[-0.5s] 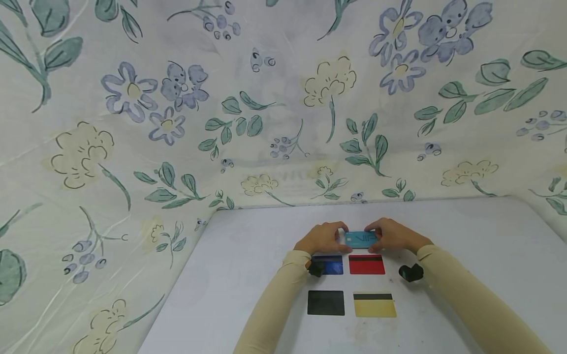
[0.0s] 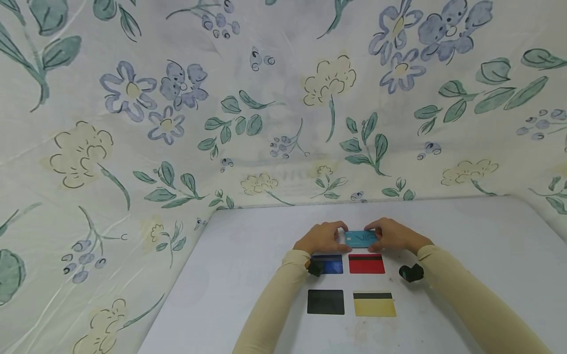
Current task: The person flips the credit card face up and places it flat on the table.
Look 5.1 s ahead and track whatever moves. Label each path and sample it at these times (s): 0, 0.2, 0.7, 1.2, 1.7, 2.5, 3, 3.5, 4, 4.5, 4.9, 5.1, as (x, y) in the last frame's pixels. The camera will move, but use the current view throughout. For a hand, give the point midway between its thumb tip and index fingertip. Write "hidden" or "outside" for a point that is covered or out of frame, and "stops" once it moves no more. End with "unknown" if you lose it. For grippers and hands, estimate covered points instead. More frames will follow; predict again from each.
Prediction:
left hand: (334, 239) (334, 240) (334, 239) (333, 233) (322, 234) (307, 247) (305, 253) (302, 257) (301, 261) stops
right hand: (349, 239) (349, 239) (349, 240) (348, 232) (339, 234) (328, 243) (327, 249) (325, 254) (325, 259) stops

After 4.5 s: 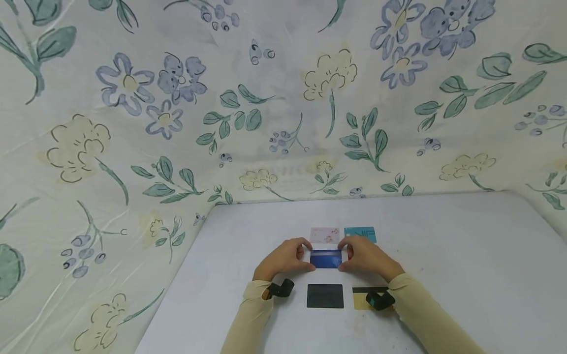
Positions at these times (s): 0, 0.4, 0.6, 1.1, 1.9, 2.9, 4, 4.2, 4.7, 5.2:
left hand: (299, 257) (298, 257) (298, 258) (298, 258) (298, 258) (302, 258) (312, 253) (313, 252) stops

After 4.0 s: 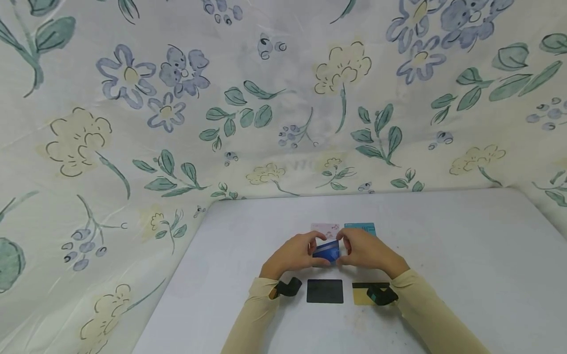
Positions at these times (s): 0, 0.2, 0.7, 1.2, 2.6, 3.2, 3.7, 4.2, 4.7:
dark blue VIP card: (326, 252) (326, 250) (327, 250) (326, 248) (325, 243) (328, 240) stops
left hand: (313, 250) (315, 248) (318, 249) (319, 248) (317, 243) (318, 238) stops

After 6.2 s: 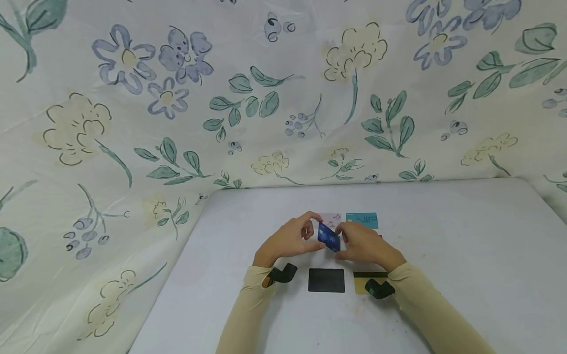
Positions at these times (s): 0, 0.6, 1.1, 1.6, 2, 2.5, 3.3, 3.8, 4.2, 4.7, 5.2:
dark blue VIP card: (329, 237) (343, 226) (341, 227) (336, 234) (334, 235) (334, 235) (335, 236) (335, 238) (332, 237) (331, 239) (331, 243)
left hand: (308, 232) (306, 231) (304, 233) (303, 236) (302, 237) (303, 239) (303, 242) stops

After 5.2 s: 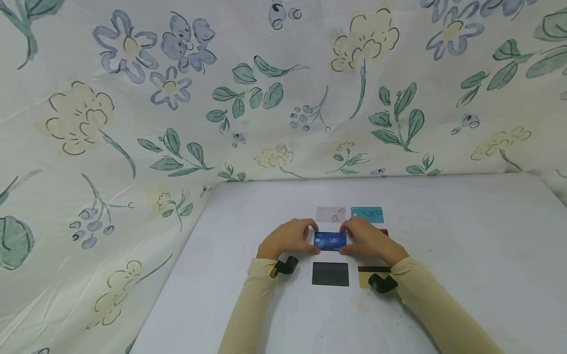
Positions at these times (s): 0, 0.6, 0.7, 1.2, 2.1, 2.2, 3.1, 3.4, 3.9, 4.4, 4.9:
dark blue VIP card: (330, 241) (343, 242) stops
left hand: (304, 240) (304, 238) (304, 237) (310, 227) (337, 229) (338, 230) (341, 236) stops
right hand: (325, 241) (325, 236) (326, 233) (336, 220) (361, 221) (362, 223) (367, 237) stops

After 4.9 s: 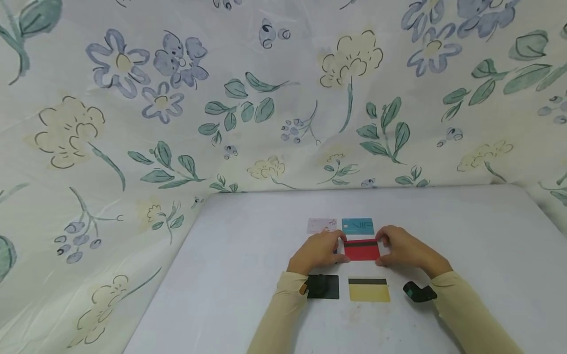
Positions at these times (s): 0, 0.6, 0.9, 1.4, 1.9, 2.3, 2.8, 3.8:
left hand: (331, 249) (331, 250) (329, 252) (334, 247) (338, 244) (342, 243) (345, 247) (348, 247)

